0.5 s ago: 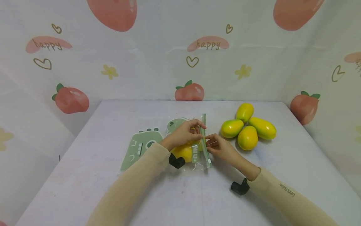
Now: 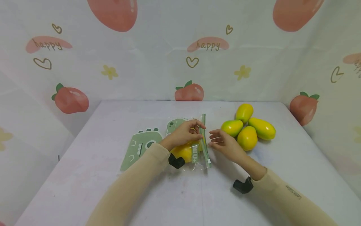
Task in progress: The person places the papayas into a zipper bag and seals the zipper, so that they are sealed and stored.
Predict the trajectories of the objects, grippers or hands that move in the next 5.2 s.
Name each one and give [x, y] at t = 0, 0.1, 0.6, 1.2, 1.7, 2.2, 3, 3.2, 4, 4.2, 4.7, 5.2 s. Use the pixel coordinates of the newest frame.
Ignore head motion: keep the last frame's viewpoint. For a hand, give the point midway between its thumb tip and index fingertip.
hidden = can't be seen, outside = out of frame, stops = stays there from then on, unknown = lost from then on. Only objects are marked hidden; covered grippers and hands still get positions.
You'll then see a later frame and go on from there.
yellow papaya: [247, 138] [247, 138] [247, 138] [247, 138] [247, 138] [247, 138] [249, 138] [249, 138] [256, 132] [254, 130] [233, 135] [218, 144]
right hand: [209, 139] [210, 137] [229, 124] [255, 123] [255, 133] [252, 135] [249, 135] [250, 136] [257, 129] [254, 128] [234, 136] [218, 145]

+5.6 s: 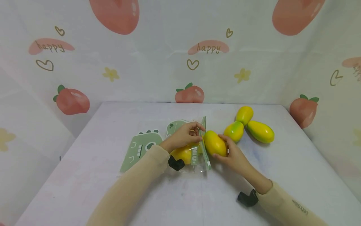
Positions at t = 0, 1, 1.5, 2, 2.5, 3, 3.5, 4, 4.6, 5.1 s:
yellow papaya: [215, 145] [204, 147] [196, 147] [190, 149] stops
right hand: [215, 146] [204, 147] [201, 148] [200, 149] [207, 144] [224, 135] [253, 121] [267, 120] [264, 125] [263, 128]

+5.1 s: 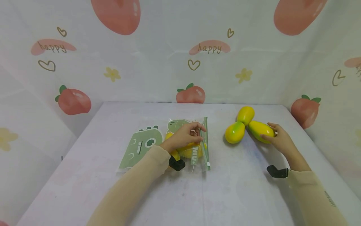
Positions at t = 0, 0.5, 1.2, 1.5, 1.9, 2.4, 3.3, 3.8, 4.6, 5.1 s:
yellow papaya: [262, 132] [265, 130] [259, 118] [252, 118] [235, 127] [221, 141] [210, 148] [206, 146] [199, 143] [196, 141]
right hand: [265, 129] [269, 127] [265, 117] [257, 119] [240, 130] [224, 144] [213, 149] [212, 148] [210, 147] [208, 147]

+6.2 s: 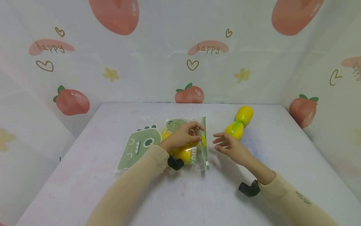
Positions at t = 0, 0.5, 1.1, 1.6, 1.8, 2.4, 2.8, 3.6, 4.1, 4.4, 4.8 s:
right hand: [214, 142] [225, 131] [240, 121] [238, 127] [237, 128] [235, 130] [234, 130] [233, 129] [232, 130] [234, 130] [232, 134]

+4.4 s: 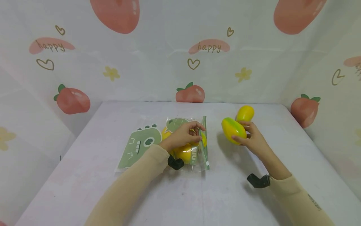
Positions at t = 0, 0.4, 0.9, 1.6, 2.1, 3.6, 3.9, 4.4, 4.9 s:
yellow papaya with green patch: [234, 131] [231, 134] [227, 141] [220, 147] [212, 148] [198, 147] [196, 147] stops
right hand: [235, 130] [233, 134] [231, 140] [225, 147] [216, 147] [208, 150] stops

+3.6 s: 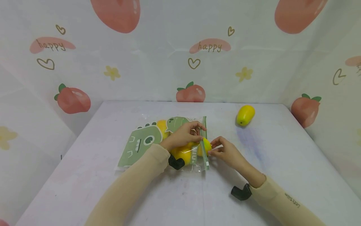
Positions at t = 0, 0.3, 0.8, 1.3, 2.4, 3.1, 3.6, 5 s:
yellow papaya: [245, 116] [245, 116] [245, 116] [245, 116] [245, 116] [245, 116] [245, 116] [238, 115]
right hand: [209, 149] [208, 149] [207, 150] [207, 150] [228, 123] [245, 112] [250, 107] [242, 115]

